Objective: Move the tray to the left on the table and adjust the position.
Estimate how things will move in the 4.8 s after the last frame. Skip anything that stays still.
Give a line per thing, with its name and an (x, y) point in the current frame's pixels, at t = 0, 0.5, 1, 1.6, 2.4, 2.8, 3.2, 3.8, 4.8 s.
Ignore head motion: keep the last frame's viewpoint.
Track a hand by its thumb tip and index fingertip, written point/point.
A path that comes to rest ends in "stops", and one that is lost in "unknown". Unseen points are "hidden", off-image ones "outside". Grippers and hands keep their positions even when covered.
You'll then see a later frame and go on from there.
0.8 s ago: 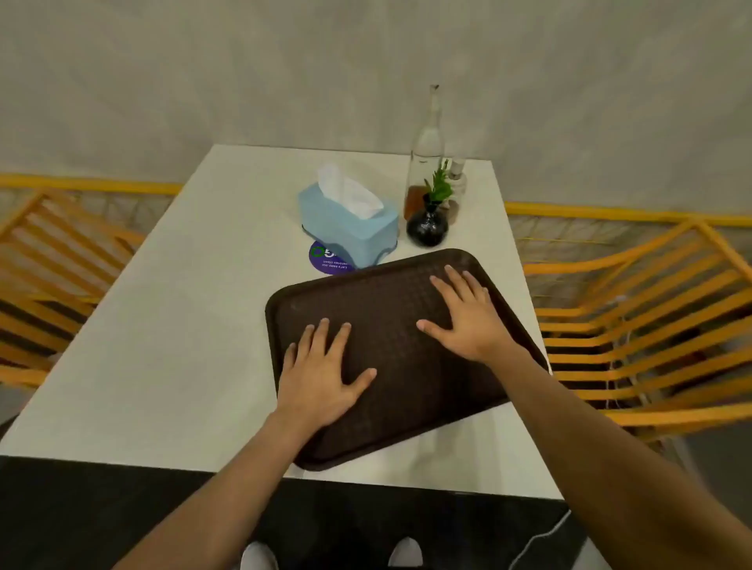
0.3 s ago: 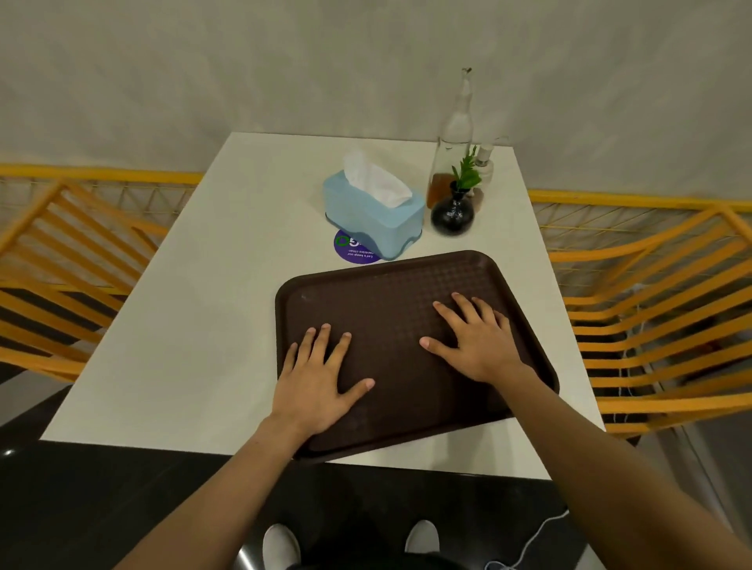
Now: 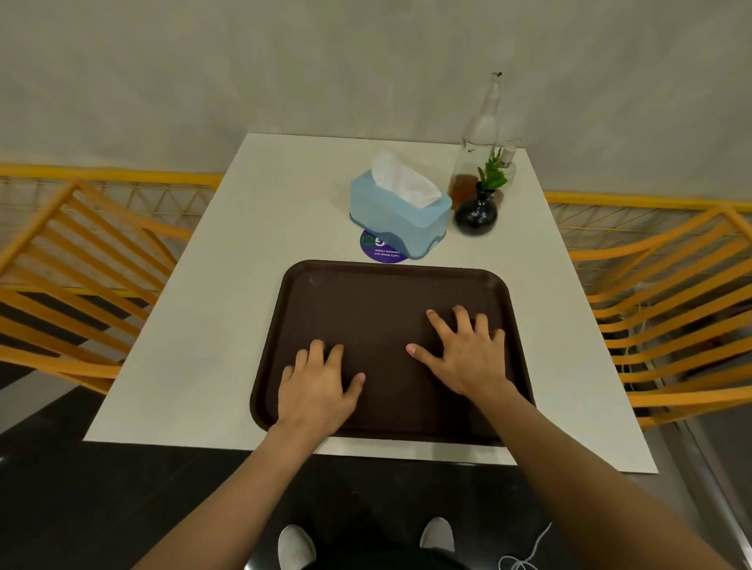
dark brown plastic tray: (394, 344) (325, 350) (298, 348) (285, 342) (275, 297) (279, 301) (284, 296) (274, 301) (275, 297)
left hand: (362, 371)/(339, 343) (282, 371)/(261, 334) (244, 364)/(233, 335) (196, 342)/(159, 319) (173, 264)/(169, 243) (170, 287)/(173, 261) (180, 284)/(180, 262) (172, 292)/(172, 268) (173, 289)/(173, 265)
right hand: (412, 342)/(432, 310) (337, 353)/(357, 335) (343, 309)/(345, 292) (337, 283)/(343, 258) (329, 278)/(341, 262) (332, 292)/(344, 276) (335, 285)/(349, 269) (328, 295)/(342, 274) (327, 293)/(343, 273)

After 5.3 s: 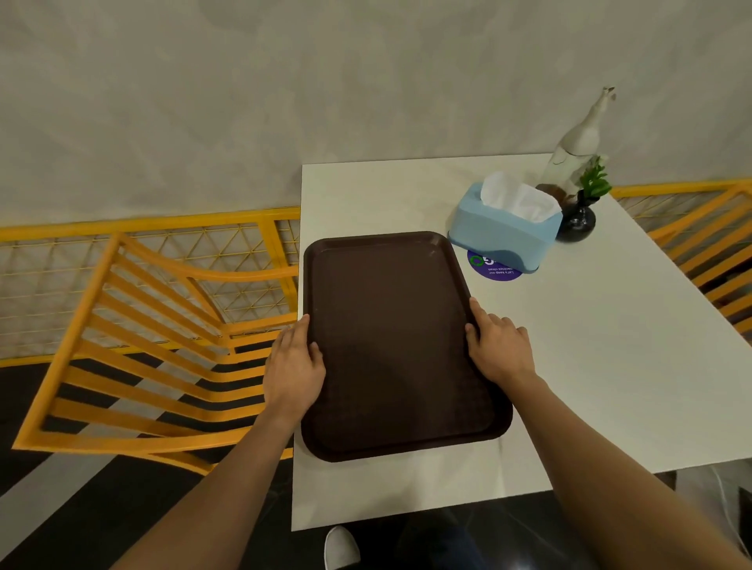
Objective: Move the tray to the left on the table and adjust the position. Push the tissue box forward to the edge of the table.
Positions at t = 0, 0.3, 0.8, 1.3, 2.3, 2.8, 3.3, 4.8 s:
light blue tissue box: (505, 226) (505, 226) (505, 226) (509, 219) (402, 191) (347, 194) (345, 194) (338, 160)
left hand: (315, 343)/(303, 317) (333, 324)/(309, 296) (480, 243)/(438, 207) (505, 226)/(481, 198) (395, 199)/(368, 182) (338, 203)/(308, 188) (335, 208)/(306, 184) (326, 170)/(305, 171)
right hand: (470, 321)/(476, 297) (478, 309)/(494, 287) (541, 243)/(579, 221) (525, 240)/(552, 211) (421, 203)/(432, 178) (367, 200)/(378, 178) (369, 201)/(380, 178) (359, 172)/(372, 162)

